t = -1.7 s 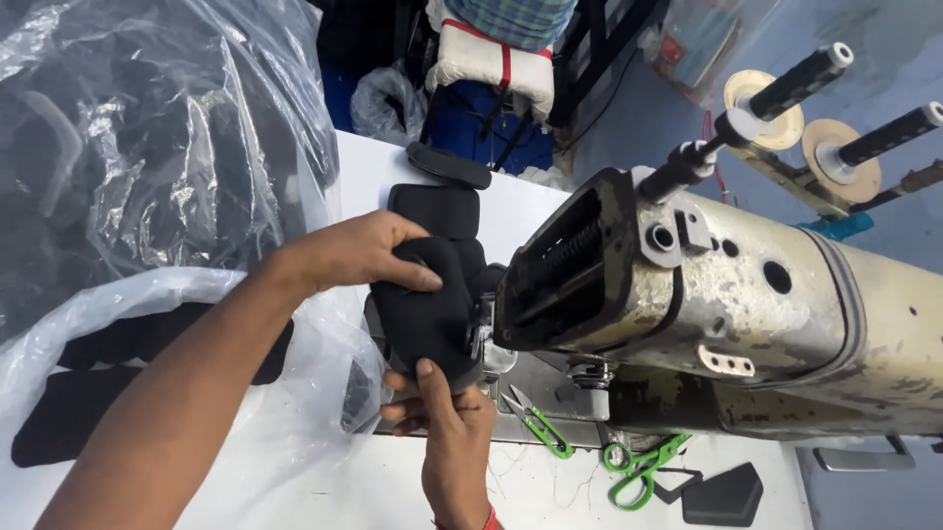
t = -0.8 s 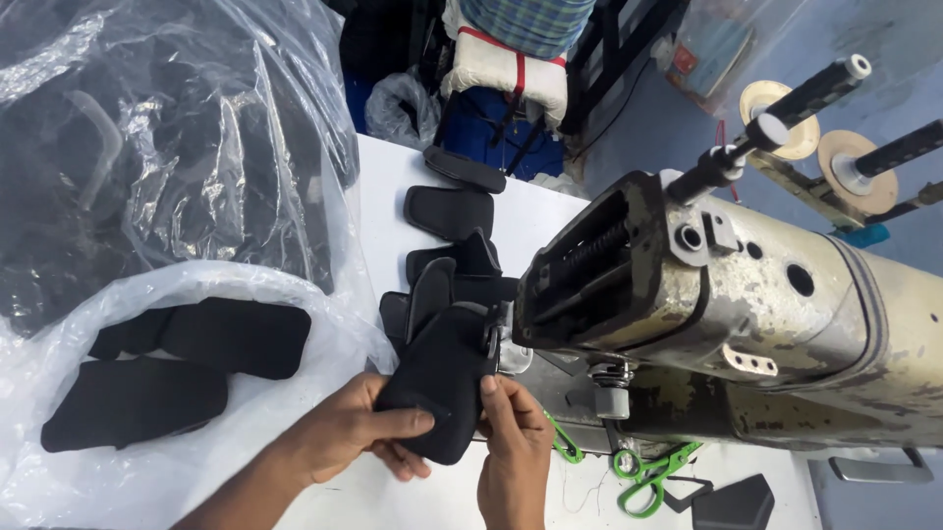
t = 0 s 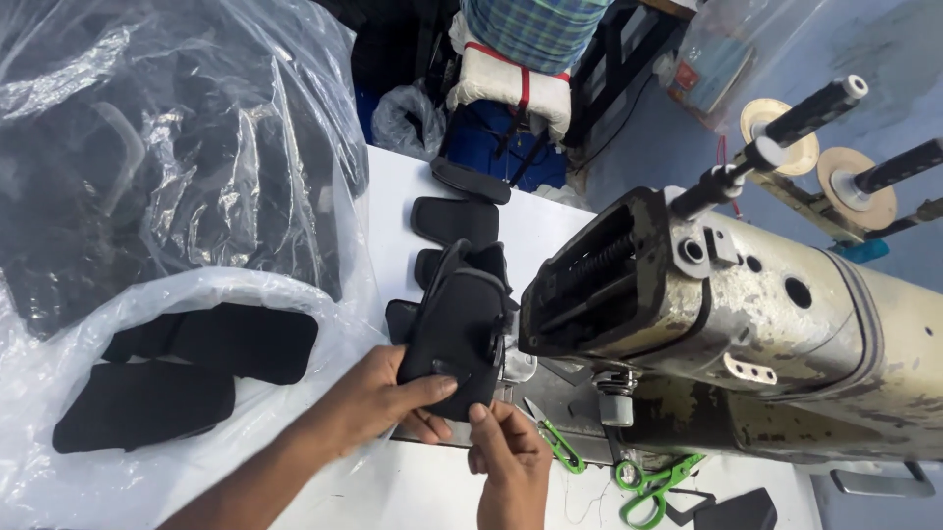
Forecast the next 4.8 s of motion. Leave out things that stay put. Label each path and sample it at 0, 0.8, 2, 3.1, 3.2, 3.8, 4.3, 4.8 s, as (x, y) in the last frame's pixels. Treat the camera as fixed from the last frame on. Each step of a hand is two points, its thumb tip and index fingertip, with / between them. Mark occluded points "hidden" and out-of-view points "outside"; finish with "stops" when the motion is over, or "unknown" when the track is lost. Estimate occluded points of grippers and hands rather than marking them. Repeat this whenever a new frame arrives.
black padded fabric piece: (457, 342) (551, 268) stops
black padded fabric piece: (248, 342) (246, 338) (457, 436) (475, 387) (474, 385) (469, 343) (440, 323) (436, 377)
left hand: (450, 377)/(451, 382) (278, 367)/(297, 315) (446, 415)/(455, 399) (485, 351)/(485, 348) (485, 349)/(486, 345) (501, 305)/(499, 302) (451, 307)/(453, 293) (420, 390)/(430, 380)
right hand: (478, 408)/(471, 412) (460, 444)/(454, 444) (529, 457)/(513, 434) (506, 411)/(489, 422) (503, 410)/(487, 423) (474, 387)/(456, 396) (480, 379)/(461, 390) (491, 385)/(476, 385)

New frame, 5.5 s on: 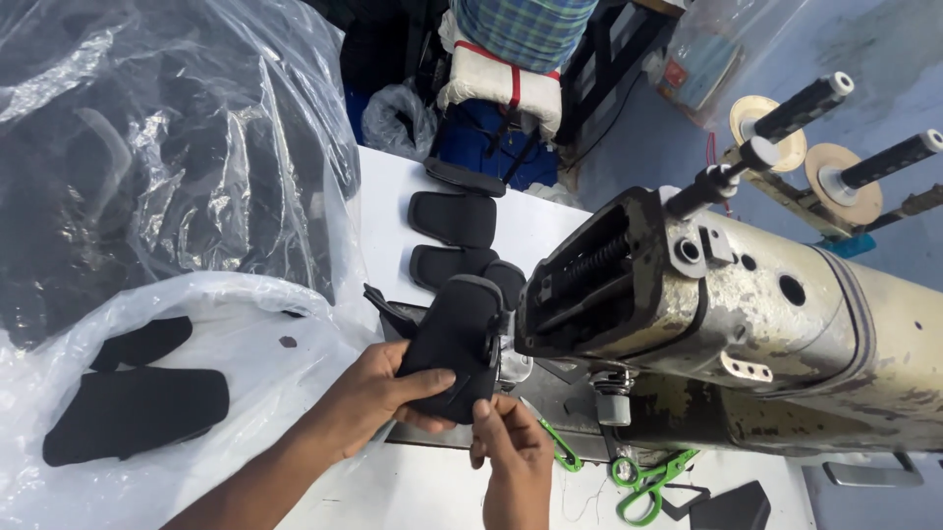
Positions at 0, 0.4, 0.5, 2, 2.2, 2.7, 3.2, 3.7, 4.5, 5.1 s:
black padded fabric piece: (452, 349) (460, 327) (469, 322) (445, 288) stops
black padded fabric piece: (137, 414) (137, 414) (137, 414) (473, 440) (467, 436) (493, 402) (499, 395) (494, 364) (448, 335) (461, 404)
left hand: (448, 374)/(455, 371) (451, 337)/(446, 321) (454, 323)/(445, 305) (433, 434)/(443, 409) (441, 425)/(450, 403) (479, 385)/(479, 377) (483, 366)/(475, 367) (481, 339)/(489, 327) (423, 334)/(428, 321) (443, 435)/(450, 431)
right hand: (483, 405)/(475, 408) (456, 410)/(450, 417) (437, 418)/(434, 424) (494, 457)/(505, 422) (510, 464)/(504, 423) (522, 423)/(508, 426) (506, 416)/(489, 439) (478, 405)/(460, 420) (490, 378)/(469, 391) (500, 395)/(490, 389)

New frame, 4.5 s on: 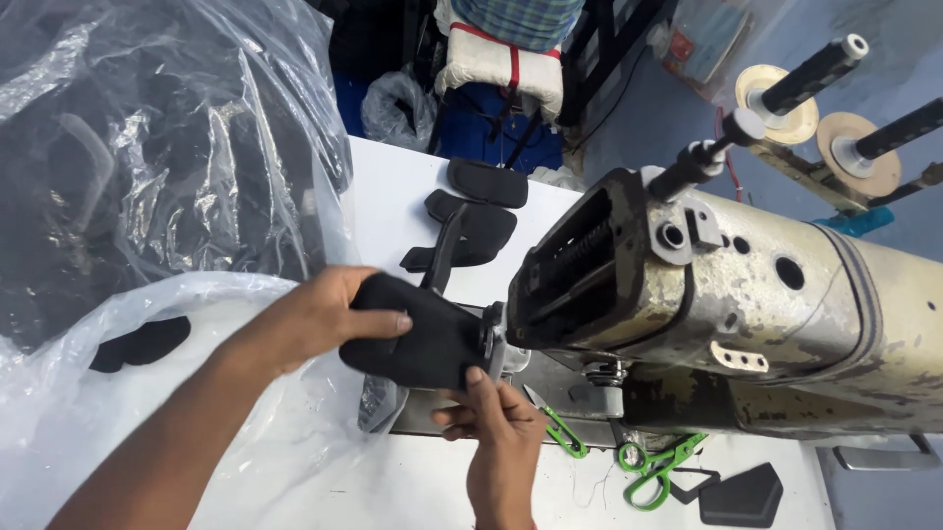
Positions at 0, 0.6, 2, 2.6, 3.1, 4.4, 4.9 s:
clear plastic bag of black pads: (174, 236) (174, 236) (174, 236) (174, 236) (160, 265) (164, 320) (30, 335)
black padded fabric piece: (415, 333) (430, 401) (423, 353) stops
left hand: (406, 330)/(413, 316) (430, 432)/(440, 427) (339, 359)/(341, 359) (240, 396)/(234, 365) (48, 413)/(55, 397) outside outside
right hand: (478, 373)/(458, 386) (489, 390)/(480, 384) (459, 470)/(461, 467) (409, 458)/(425, 425) (356, 338)/(340, 307) (426, 275)/(373, 271) (415, 311)/(424, 265)

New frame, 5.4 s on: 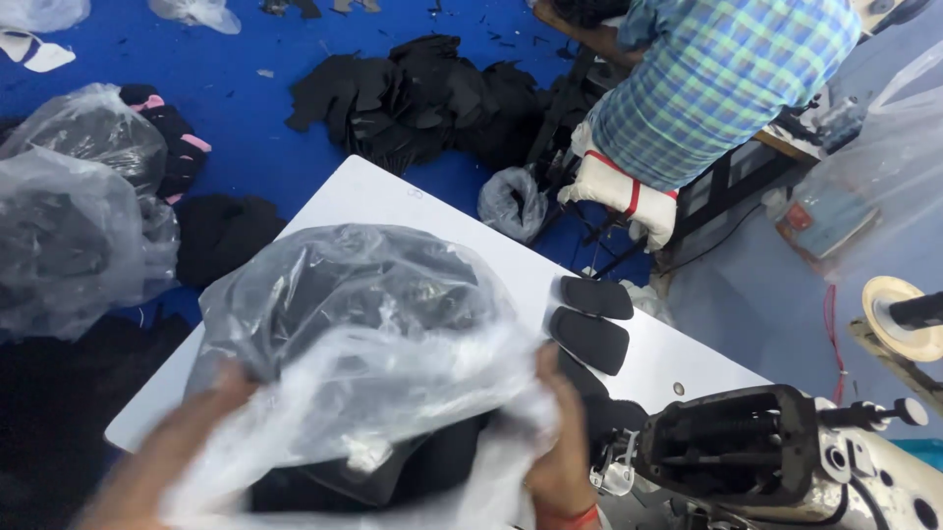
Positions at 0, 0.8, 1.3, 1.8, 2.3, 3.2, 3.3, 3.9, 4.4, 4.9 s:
clear plastic bag of black pads: (368, 368) (348, 376) (368, 373) (361, 314) (382, 270) (364, 248) stops
black padded fabric piece: hidden hidden hidden (383, 379) (383, 379) (524, 489) (539, 504) outside outside (618, 509)
left hand: (185, 366)/(213, 380) (102, 349)/(182, 347) (339, 434)/(340, 412) (349, 315)/(344, 312) (375, 248)/(359, 251) (423, 352)/(415, 311) (457, 414)/(454, 377) (543, 514)/(535, 487) (585, 527)/(581, 495) (603, 467)/(600, 453)
right hand: (543, 364)/(505, 361) (589, 343)/(557, 337) (510, 434)/(523, 413) (475, 301)/(484, 290) (543, 320)/(557, 304) (545, 487)/(555, 477) (556, 506)/(562, 502) outside/(580, 510) outside (605, 525)/(584, 527)

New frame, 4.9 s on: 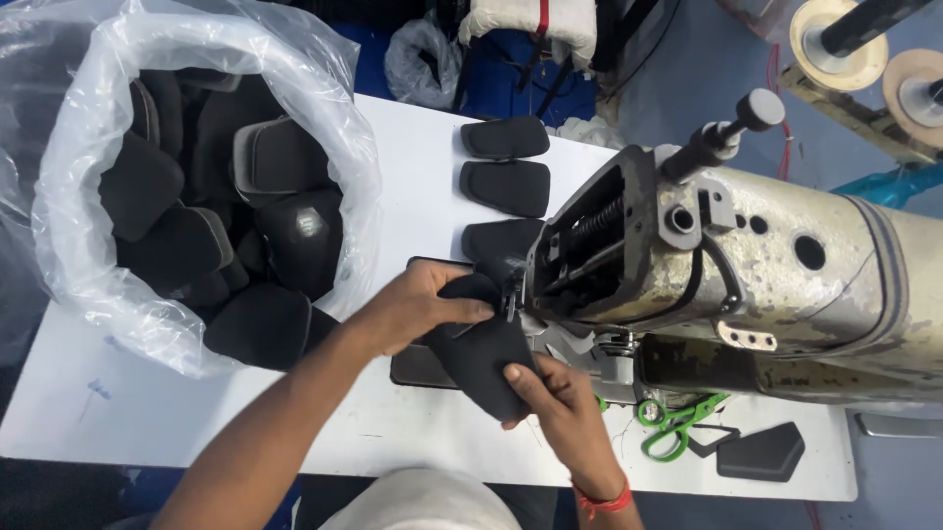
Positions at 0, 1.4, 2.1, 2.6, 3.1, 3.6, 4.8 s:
black padded fabric piece: (479, 346) (482, 281) (455, 346) (472, 331) (477, 307) (501, 278) (501, 278)
black padded fabric piece: (280, 158) (280, 158) (280, 158) (280, 158) (280, 158) (284, 138) (472, 382)
left hand: (488, 315)/(495, 305) (484, 249)/(485, 230) (434, 351)/(444, 329) (463, 352)/(471, 341) (467, 327)/(467, 317) (294, 135)/(256, 118) (441, 363)/(461, 337)
right hand: (511, 371)/(496, 379) (486, 325)/(463, 339) (508, 336)/(491, 343) (504, 363)/(495, 356) (495, 358)/(486, 381) (457, 433)/(454, 434) (551, 403)/(517, 390)

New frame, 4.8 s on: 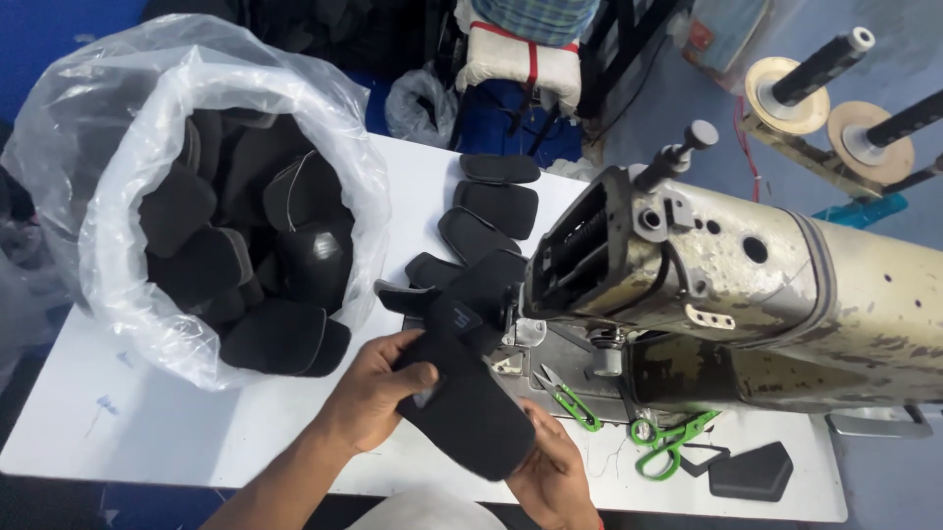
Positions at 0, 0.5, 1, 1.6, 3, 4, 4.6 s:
black padded fabric piece: (464, 405) (474, 401) (488, 367) (485, 346) (452, 338) (481, 307) (492, 305)
left hand: (434, 375)/(452, 353) (476, 379)/(472, 364) (496, 325)/(484, 327) (500, 305)/(493, 303) (440, 347)/(441, 331) (475, 336)/(475, 327) (316, 191)/(288, 170)
right hand: (537, 419)/(506, 408) (536, 426)/(510, 407) (522, 384)/(509, 392) (516, 368)/(497, 382) (505, 347)/(488, 354) (502, 358)/(495, 378) (455, 408)/(452, 415)

